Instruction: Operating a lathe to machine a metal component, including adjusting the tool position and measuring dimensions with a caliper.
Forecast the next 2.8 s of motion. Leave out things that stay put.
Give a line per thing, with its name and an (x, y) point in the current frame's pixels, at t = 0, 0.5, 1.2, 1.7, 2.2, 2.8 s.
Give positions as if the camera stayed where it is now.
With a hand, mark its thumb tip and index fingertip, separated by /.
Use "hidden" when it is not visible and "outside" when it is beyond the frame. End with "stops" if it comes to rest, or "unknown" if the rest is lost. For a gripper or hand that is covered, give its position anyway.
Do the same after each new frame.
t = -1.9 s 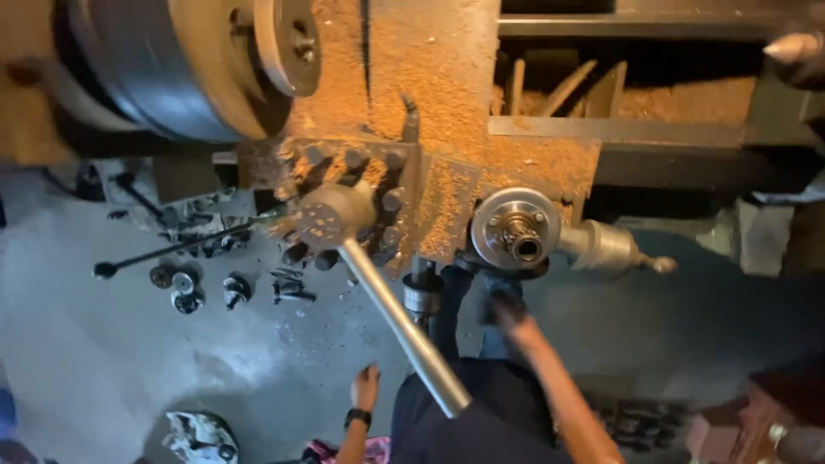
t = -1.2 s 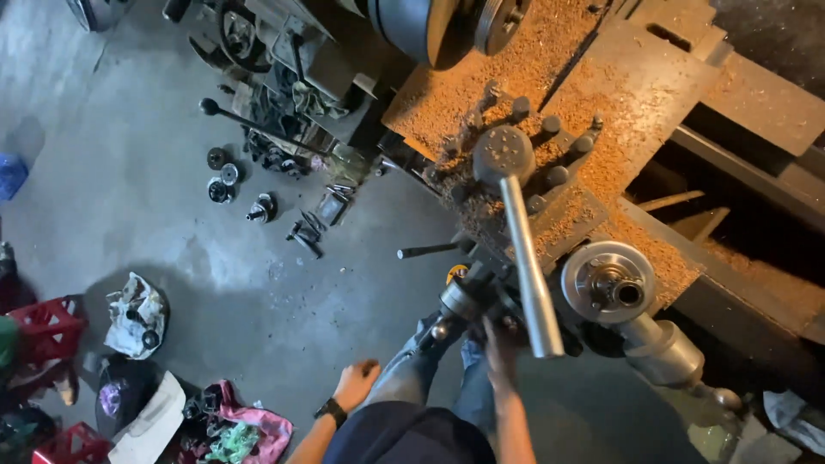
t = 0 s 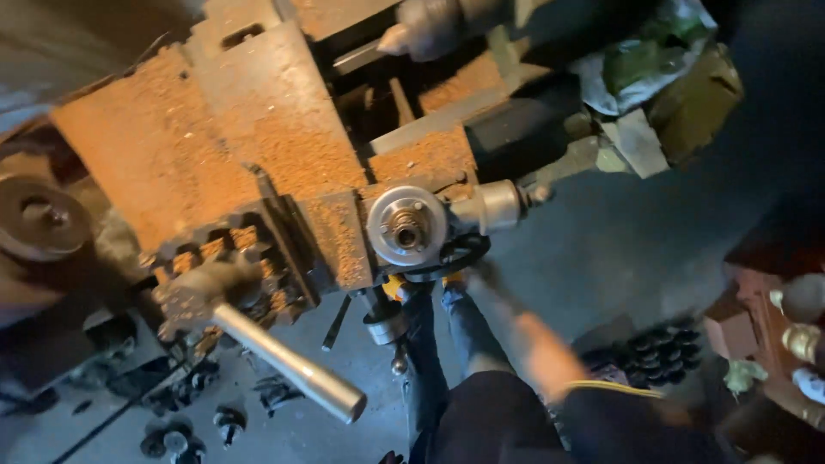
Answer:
black carriage handwheel: (445, 260) (447, 263) (486, 255) (474, 267) stops
lathe carriage with cross slide: (284, 129) (281, 126) (332, 113) (315, 110) stops
silver tool post locking handle: (287, 362) (287, 362) (287, 362) (287, 362) (321, 170) (296, 193)
square tool post with cutting tools: (226, 284) (226, 284) (226, 284) (226, 284) (226, 284) (286, 308)
left hand: (376, 423)/(379, 424) (367, 424)/(369, 424) (384, 408)/(384, 404) (364, 399)/(367, 388) (295, 457)/(303, 440) outside/(331, 442)
right hand: (466, 267)/(468, 271) (435, 296)/(439, 303) (451, 290)/(454, 288) (651, 404)/(627, 384) (462, 192)/(463, 124) (341, 301)/(345, 287)

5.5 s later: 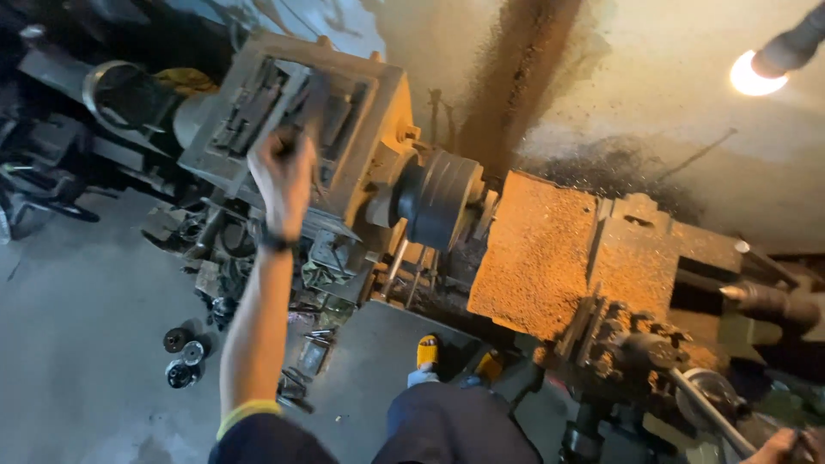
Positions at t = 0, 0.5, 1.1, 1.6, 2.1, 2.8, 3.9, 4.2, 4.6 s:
strip of emery cloth: (307, 106) (520, 314) (517, 310) (506, 277) (494, 247) (488, 239) (481, 236) stops
left hand: (308, 141)/(305, 148) (493, 318)/(493, 314) (505, 322)/(507, 312) (505, 292)/(510, 290) (498, 266)/(506, 261) (489, 260)/(495, 259) (477, 257)/(480, 266) (476, 250)/(483, 253) (470, 252)/(477, 258)

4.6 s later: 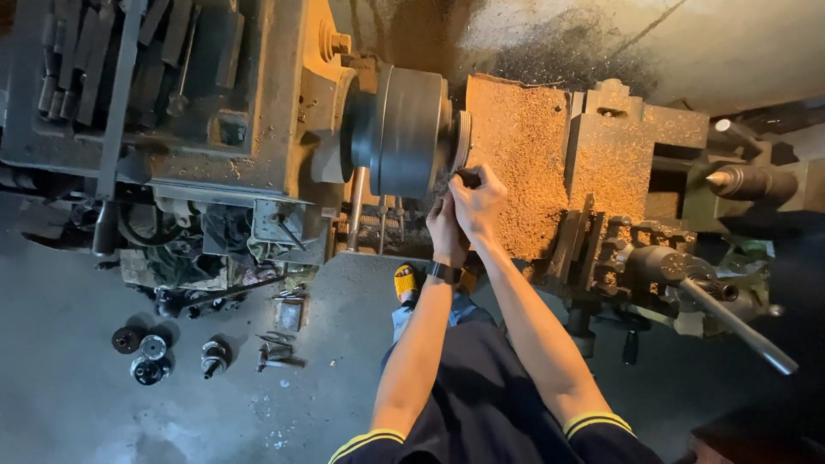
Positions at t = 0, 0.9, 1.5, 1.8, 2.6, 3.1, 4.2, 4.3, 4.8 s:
strip of emery cloth: (455, 179) (454, 180) (455, 181) (458, 181) (460, 183) (465, 183) (455, 300) (460, 301) (100, 73)
left hand: (449, 194)/(459, 200) (448, 194)/(456, 198) (451, 193)/(458, 199) (452, 193)/(458, 201) (451, 192)/(459, 195) (459, 193)/(466, 195) (452, 313)/(445, 298) (460, 313)/(453, 301) (144, 88)/(152, 97)
right hand: (457, 179)/(460, 178) (455, 180)/(458, 181) (457, 179)/(461, 179) (462, 181)/(465, 181) (459, 182)/(460, 182) (463, 181)/(466, 178) (469, 273)/(466, 267) (479, 264)/(476, 264) (488, 275)/(492, 267)

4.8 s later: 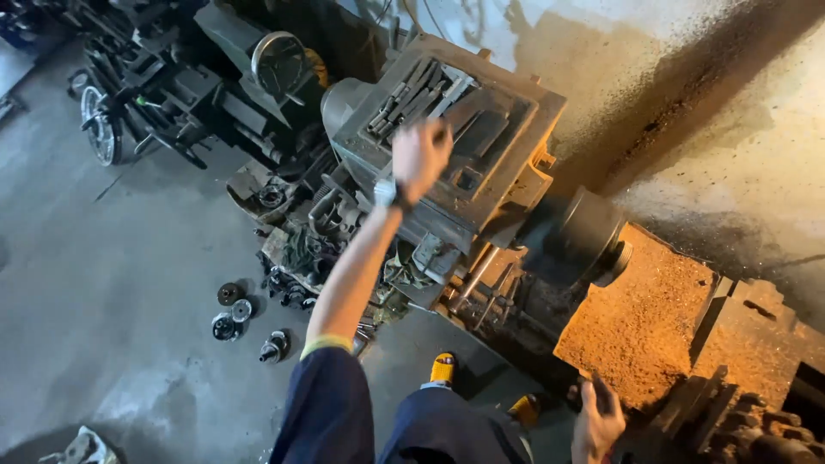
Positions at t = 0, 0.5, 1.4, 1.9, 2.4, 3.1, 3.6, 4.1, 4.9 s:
strip of emery cloth: (432, 119) (442, 114) (417, 106) stops
thin pointed metal tool: hidden hidden hidden (661, 327) (629, 342) (676, 302) (572, 314) (514, 301) (425, 281)
short dark metal wrench: hidden hidden hidden (645, 319) (617, 345) (660, 292) (558, 301) (382, 320) (403, 286)
left hand: (451, 134)/(449, 140) (451, 153)/(449, 147) (588, 343)/(598, 334) (607, 267)/(610, 260) (601, 265)/(600, 231) (615, 234)/(619, 204) (578, 297)/(586, 293) (384, 322)/(393, 317) (410, 292)/(414, 287)
right hand: (590, 381)/(595, 377) (545, 390)/(542, 391) (571, 352)/(566, 350) (656, 321)/(655, 316) (616, 335)/(604, 336) (668, 297)/(668, 293) (558, 319)/(560, 322) (455, 159)/(449, 148) (418, 284)/(418, 271)

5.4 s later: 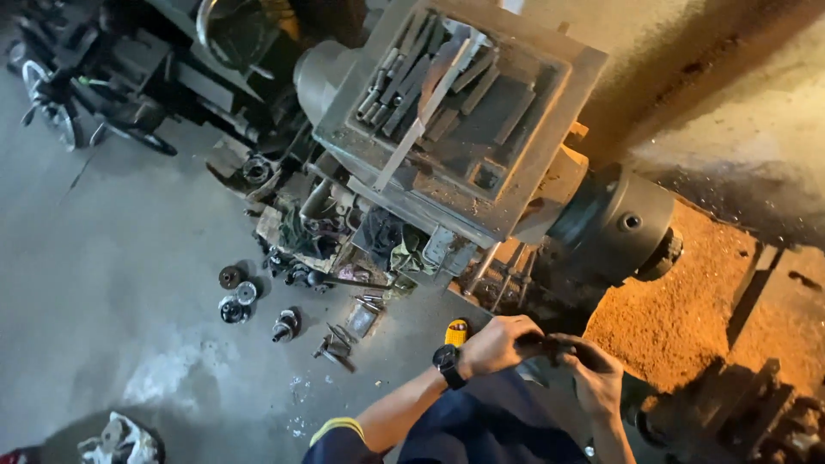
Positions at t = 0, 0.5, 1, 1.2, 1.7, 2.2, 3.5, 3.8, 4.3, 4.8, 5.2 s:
thin pointed metal tool: (563, 345) (565, 336) (528, 306) (481, 198) hidden hidden (497, 141) (689, 247) (691, 383) (715, 361) (732, 303)
short dark metal wrench: (531, 342) (455, 268) (350, 145) (344, 137) (332, 134) (327, 144) (345, 218) (459, 317) (731, 259) (714, 236) (732, 219)
left hand: (537, 350)/(544, 339) (462, 268)/(459, 273) (367, 150)/(365, 159) (356, 136)/(362, 142) (346, 135)/(355, 136) (349, 132)/(354, 148) (355, 221)/(359, 218) (464, 300)/(479, 305) (733, 261)/(751, 256) (726, 249)/(721, 235) (738, 234)/(733, 229)
right hand: (562, 355)/(558, 339) (562, 335)/(558, 322) (514, 305)/(510, 298) (471, 205)/(468, 207) (415, 150)/(414, 146) (423, 152)/(412, 142) (483, 136)/(484, 133) (674, 229)/(666, 227) (703, 386)/(695, 378) (715, 360)/(710, 352) (729, 301)/(724, 295)

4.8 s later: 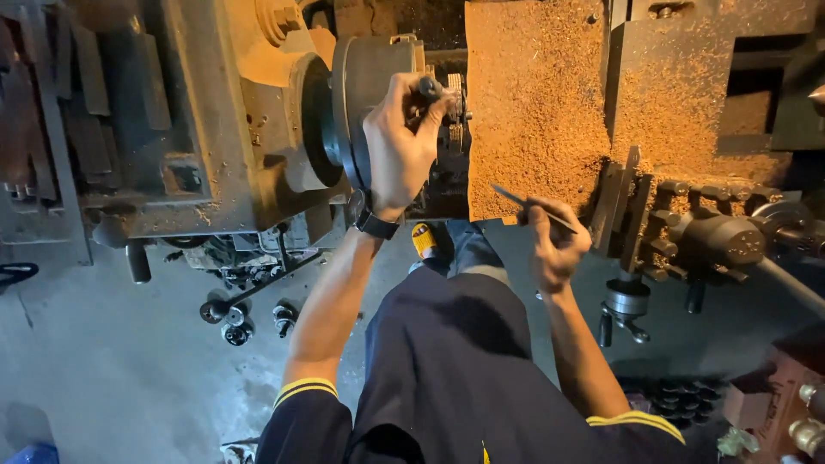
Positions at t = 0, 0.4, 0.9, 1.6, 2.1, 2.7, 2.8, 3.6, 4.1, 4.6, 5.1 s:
thin pointed metal tool: (535, 209) (495, 157) (474, 143) (505, 166) (522, 184) (498, 155) (492, 153) (465, 160) (468, 161) (471, 158) (500, 169)
short dark metal wrench: (431, 93) (437, 57) (439, 56) (437, 53) (438, 57) (439, 53) (438, 54) (443, 55) stops
left hand: (453, 99)/(436, 87) (455, 71)/(446, 69) (454, 72)/(445, 62) (454, 72)/(444, 68) (455, 74)/(446, 69) (456, 74)/(447, 67) (457, 72)/(447, 72) (458, 70)/(448, 67) (457, 69)/(448, 62) (458, 64)/(451, 58) (459, 71)/(453, 68)
right hand: (532, 209)/(529, 201) (487, 161)/(489, 149) (459, 142)/(458, 124) (496, 156)/(495, 152) (531, 195)/(512, 169) (483, 145)/(482, 134) (475, 142)/(473, 131) (460, 152)/(450, 131) (460, 152)/(455, 133) (462, 148)/(456, 132) (475, 160)/(468, 143)

